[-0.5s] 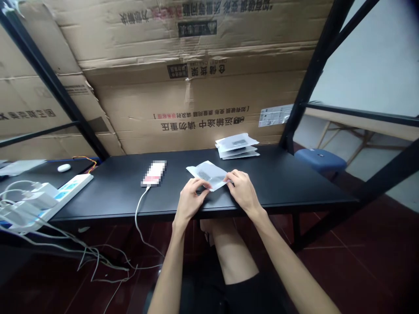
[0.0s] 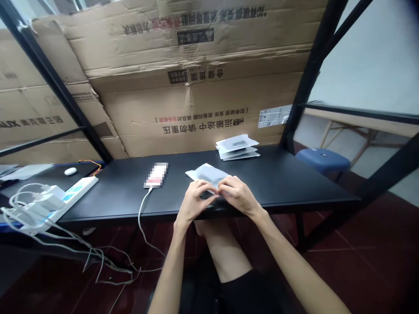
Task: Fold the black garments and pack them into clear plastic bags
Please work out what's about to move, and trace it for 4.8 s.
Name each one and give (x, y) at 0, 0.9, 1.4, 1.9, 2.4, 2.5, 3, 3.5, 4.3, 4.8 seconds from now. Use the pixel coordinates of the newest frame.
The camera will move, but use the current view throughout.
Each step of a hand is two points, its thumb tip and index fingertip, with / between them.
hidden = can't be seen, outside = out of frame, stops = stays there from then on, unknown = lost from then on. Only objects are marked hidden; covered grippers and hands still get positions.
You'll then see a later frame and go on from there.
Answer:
translucent plastic bag: (208, 174) (215, 177) (220, 175) (220, 177) (223, 180) (223, 180) (223, 185) (234, 177) (253, 175) (253, 176)
black garment: hidden hidden hidden hidden hidden hidden (216, 191) (212, 185) stops
left hand: (219, 196)/(216, 193) (207, 188)/(209, 188) (199, 182)/(198, 182) (207, 186)/(213, 185) (216, 191)/(220, 178) (217, 189)/(221, 179) (208, 190)/(218, 185) (204, 193)/(208, 186) (211, 189)/(206, 177) (206, 186)/(207, 180)
right hand: (219, 189)/(219, 194) (236, 185)/(233, 190) (244, 177)/(248, 181) (239, 182)/(246, 184) (234, 193)/(238, 196) (233, 194)/(237, 197) (231, 180)/(222, 173) (238, 182)/(240, 175) (257, 180)/(259, 175) (257, 181)/(259, 174)

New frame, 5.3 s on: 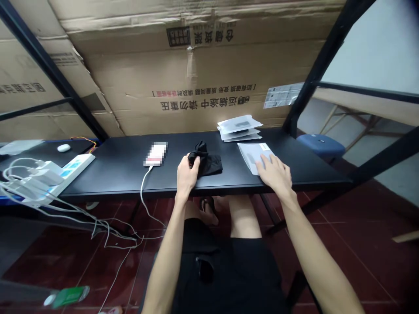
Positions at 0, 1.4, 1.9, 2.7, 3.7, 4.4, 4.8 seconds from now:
translucent plastic bag: (256, 156) (267, 153) stops
black garment: (206, 161) (214, 157) (207, 156) (214, 157) (213, 169) (217, 169) (217, 164)
left hand: (197, 157)/(198, 159) (213, 161)/(205, 152) (181, 154)/(174, 143) (189, 150)/(194, 146) (175, 183)/(187, 182) (196, 156)/(200, 158) (201, 141)/(205, 136)
right hand: (258, 162)/(261, 156) (223, 164)/(221, 157) (233, 160)/(230, 157) (241, 152)/(239, 151) (256, 179)/(250, 178) (244, 153)/(243, 155) (238, 131)/(236, 131)

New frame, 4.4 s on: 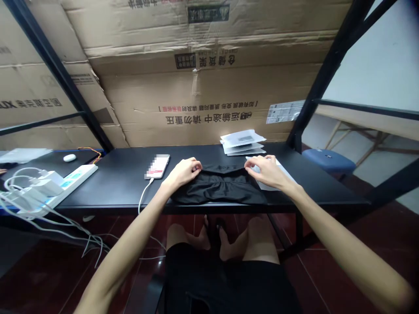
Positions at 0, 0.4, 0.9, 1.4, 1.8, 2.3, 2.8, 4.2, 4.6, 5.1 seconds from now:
translucent plastic bag: (242, 138) (242, 138) (242, 138) (241, 137) (236, 137) (217, 149) (212, 153) (218, 152) stops
left hand: (198, 169)/(202, 171) (203, 154)/(208, 149) (210, 165)/(210, 160) (203, 157)/(210, 153) (201, 157)/(210, 154) (212, 158)/(215, 155) (218, 162)/(218, 161) (197, 153)/(197, 152) (210, 159)/(212, 159) (209, 156)/(213, 153)
right hand: (248, 168)/(247, 170) (241, 145)/(239, 145) (228, 165)/(226, 161) (261, 141)/(257, 131) (253, 140)/(249, 139) (225, 151)/(221, 152) (219, 160)/(216, 163) (237, 149)/(242, 151) (230, 155)/(236, 156) (228, 156)/(234, 156)

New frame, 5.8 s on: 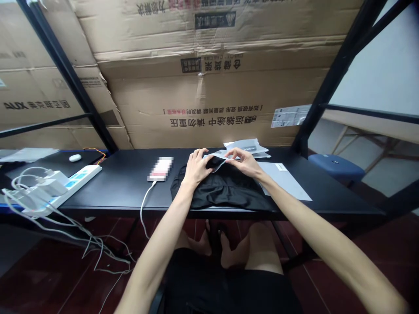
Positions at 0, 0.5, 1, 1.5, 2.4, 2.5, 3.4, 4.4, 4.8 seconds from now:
translucent plastic bag: (221, 156) (218, 161) (232, 168) (243, 161) (286, 178) stops
black garment: (215, 162) (212, 163) (218, 168) (225, 164) (220, 155) (221, 155) (224, 158) (226, 173) (228, 173)
left hand: (212, 168)/(214, 157) (206, 163)/(210, 159) (209, 164)/(220, 159) (211, 165)/(221, 157) (212, 159)/(212, 152) (212, 159)/(212, 152) (217, 161)/(214, 155) (205, 170)/(202, 160) (228, 179)/(218, 169)
right hand: (226, 161)/(234, 161) (228, 160)/(230, 162) (229, 154)/(225, 162) (248, 152)/(246, 152) (258, 156)/(251, 160) (238, 158)/(232, 164) (231, 156)/(229, 153) (248, 172)/(248, 166) (247, 172)/(248, 168)

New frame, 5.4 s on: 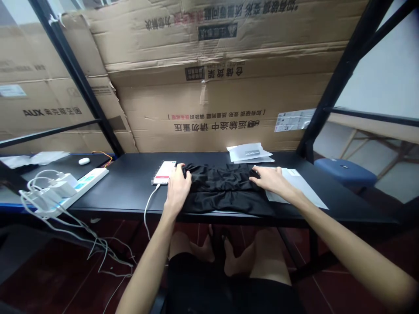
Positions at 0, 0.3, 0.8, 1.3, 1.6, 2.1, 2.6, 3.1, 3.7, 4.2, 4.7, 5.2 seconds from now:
black garment: (220, 178) (219, 179) (222, 181) (221, 188) (220, 190) (225, 189) (227, 190) (228, 186) (227, 186) (224, 189) stops
left hand: (188, 171)/(186, 165) (186, 178)/(184, 171) (191, 177)/(193, 172) (182, 191)/(187, 191) (178, 203)/(184, 204) (199, 182)/(201, 178) (206, 188)/(212, 182) (204, 169)/(208, 168) (208, 162)/(207, 159) (210, 176)/(208, 169) (204, 174)/(206, 168) (200, 166)/(206, 164)
right hand: (251, 176)/(252, 172) (251, 177)/(251, 172) (254, 172)/(250, 170) (271, 201)/(268, 201) (269, 217)/(266, 216) (261, 186)/(257, 180) (259, 186)/(250, 181) (253, 162)/(253, 162) (245, 162)/(249, 156) (236, 180)/(240, 170) (257, 158)/(252, 155) (260, 149)/(258, 148)

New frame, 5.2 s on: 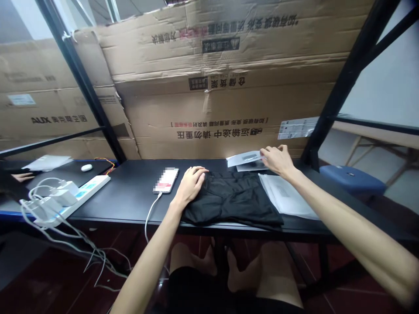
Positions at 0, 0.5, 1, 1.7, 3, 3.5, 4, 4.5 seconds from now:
translucent bag with black garment: (245, 158) (231, 162) (224, 170) (224, 170) (233, 168) (230, 171) (228, 174) (241, 182)
left hand: (204, 175)/(210, 173) (220, 168)/(224, 164) (231, 173)/(229, 174) (233, 175)/(233, 173) (215, 169)/(221, 169) (223, 181)/(223, 171) (219, 176)/(222, 172) (219, 175)/(232, 172)
right hand: (264, 157)/(262, 156) (240, 162)/(238, 162) (234, 174)/(232, 174) (235, 171)/(235, 175) (247, 165)/(249, 169) (237, 173)/(239, 177) (233, 175)/(233, 175) unknown

